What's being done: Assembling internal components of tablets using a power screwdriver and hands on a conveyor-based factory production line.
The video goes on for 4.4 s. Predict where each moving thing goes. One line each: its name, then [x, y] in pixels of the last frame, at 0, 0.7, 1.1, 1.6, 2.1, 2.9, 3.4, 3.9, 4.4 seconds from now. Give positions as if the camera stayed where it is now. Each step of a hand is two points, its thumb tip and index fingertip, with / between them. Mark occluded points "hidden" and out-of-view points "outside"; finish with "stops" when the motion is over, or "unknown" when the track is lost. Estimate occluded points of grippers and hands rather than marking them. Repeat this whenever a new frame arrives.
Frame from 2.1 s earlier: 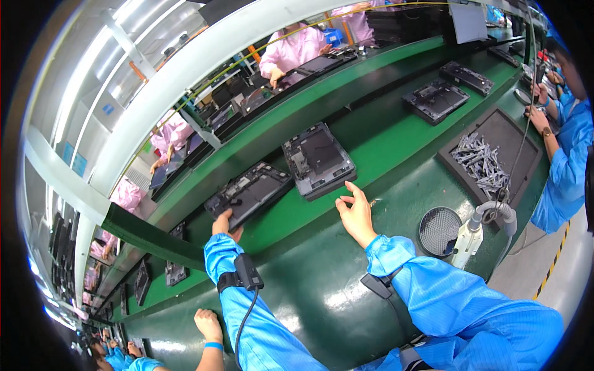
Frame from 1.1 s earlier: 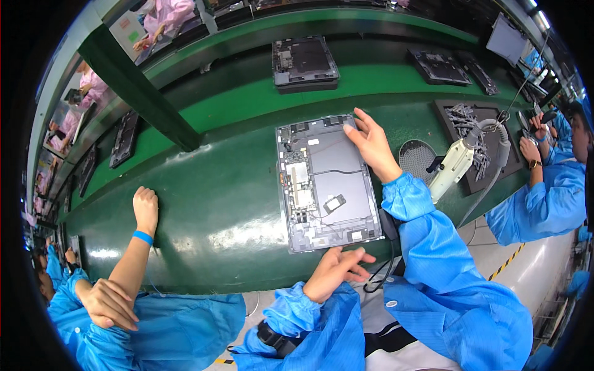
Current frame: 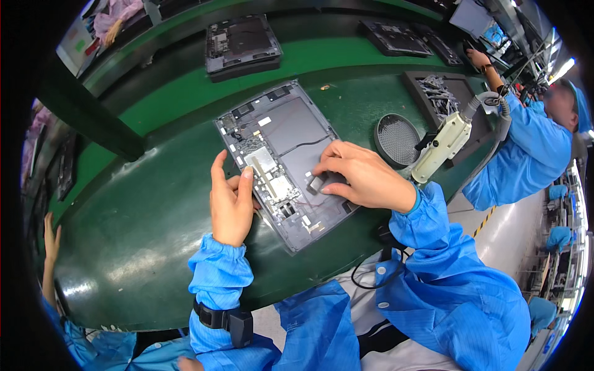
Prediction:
open gray tablet chassis: [286, 165] [285, 163] [285, 163] [285, 163] [285, 163] [299, 159] [290, 163] [287, 167] [290, 163]
cream power screwdriver: [443, 147] [443, 147] [443, 147] [443, 147] [443, 147] [443, 147] [453, 123] [444, 113] [440, 112]
small black wired speaker module: [317, 184] [317, 215] [312, 218] [317, 210] [315, 228] hidden hidden hidden hidden
left hand: [249, 170]/[226, 152] [308, 229]/[298, 215] [299, 225]/[297, 211] [304, 218]/[301, 221] [297, 220]/[296, 218] [312, 236]/[315, 227] [314, 226]/[317, 215] [306, 236]/[306, 223] [309, 233]/[310, 220]
right hand: [328, 189]/[319, 170] [324, 205]/[319, 201] [329, 214]/[316, 201] [322, 220]/[315, 207] [328, 221]/[324, 218] [417, 158]/[435, 150] [450, 112]/[423, 113] [437, 98]/[414, 100] [430, 101]/[408, 97]

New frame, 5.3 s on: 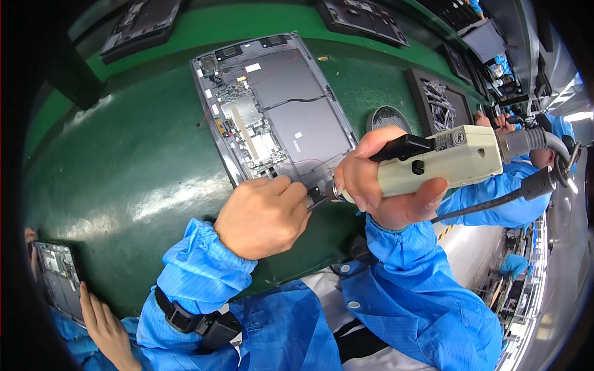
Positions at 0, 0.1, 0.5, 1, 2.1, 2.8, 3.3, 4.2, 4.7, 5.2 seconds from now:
open gray tablet chassis: [275, 116] [274, 116] [274, 115] [296, 119] [300, 120] [264, 130] [259, 128] [286, 124] [289, 122] [297, 129]
cream power screwdriver: [432, 165] [432, 165] [429, 197] [465, 128] [448, 117] [423, 180] [412, 210] [459, 161] stops
left hand: [301, 213]/[291, 214] [301, 213]/[290, 215] [299, 215]/[287, 215] [294, 220]/[303, 195] [261, 165]/[264, 165] [264, 146]/[259, 145] [262, 144]/[256, 144] [220, 127]/[201, 102] [199, 110]/[191, 89] [205, 115]/[192, 92]
right hand: [464, 191]/[354, 145] [468, 192]/[357, 146] [418, 256]/[351, 191] [472, 118]/[441, 102] [450, 100]/[424, 91] [469, 217]/[345, 157] [400, 266]/[324, 208] [379, 193]/[391, 166] [332, 169]/[320, 153] [321, 177]/[317, 150]

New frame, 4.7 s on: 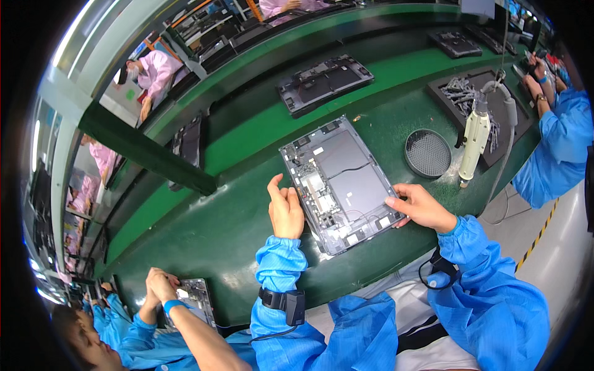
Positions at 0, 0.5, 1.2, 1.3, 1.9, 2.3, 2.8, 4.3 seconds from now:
open gray tablet chassis: [341, 184] [350, 185] [356, 186] [353, 184] [297, 133] [267, 111] stops
open gray tablet chassis: [325, 83] [325, 83] [307, 96] [307, 91] [253, 96] [243, 103] [328, 132] [321, 185]
small black wired speaker module: hidden hidden hidden hidden hidden hidden [328, 146] [332, 200]
left hand: [291, 190]/[282, 178] [297, 192]/[283, 179] [275, 123]/[260, 131] [281, 107]/[280, 117] [223, 135]/[232, 132] [218, 139]/[226, 134] [394, 219]/[397, 217] [306, 207]/[304, 206]
right hand: [388, 202]/[383, 193] [383, 210]/[379, 191] [387, 198]/[385, 190] [396, 196]/[392, 177] [346, 127]/[340, 124] [322, 96]/[335, 93] [365, 141]/[359, 108] [344, 195]/[336, 193]

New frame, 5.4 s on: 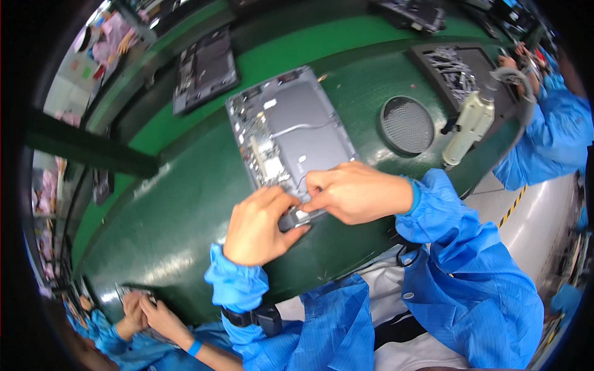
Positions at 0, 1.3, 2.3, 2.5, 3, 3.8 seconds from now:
cream power screwdriver: [469, 128] [437, 77] [440, 82] [460, 88] [369, 149] [359, 174]
small black wired speaker module: [303, 213] [316, 213] [316, 207] stops
left hand: [300, 226]/[294, 208] [314, 217]/[306, 212] [315, 224]/[309, 214] [320, 220]/[315, 209] [321, 216]/[316, 207] [321, 216]/[316, 207]
right hand: [327, 206]/[311, 207] [416, 63]/[408, 71] [426, 67]/[411, 68] [459, 70]/[425, 66] [366, 161]/[315, 158] [321, 208]/[306, 183]

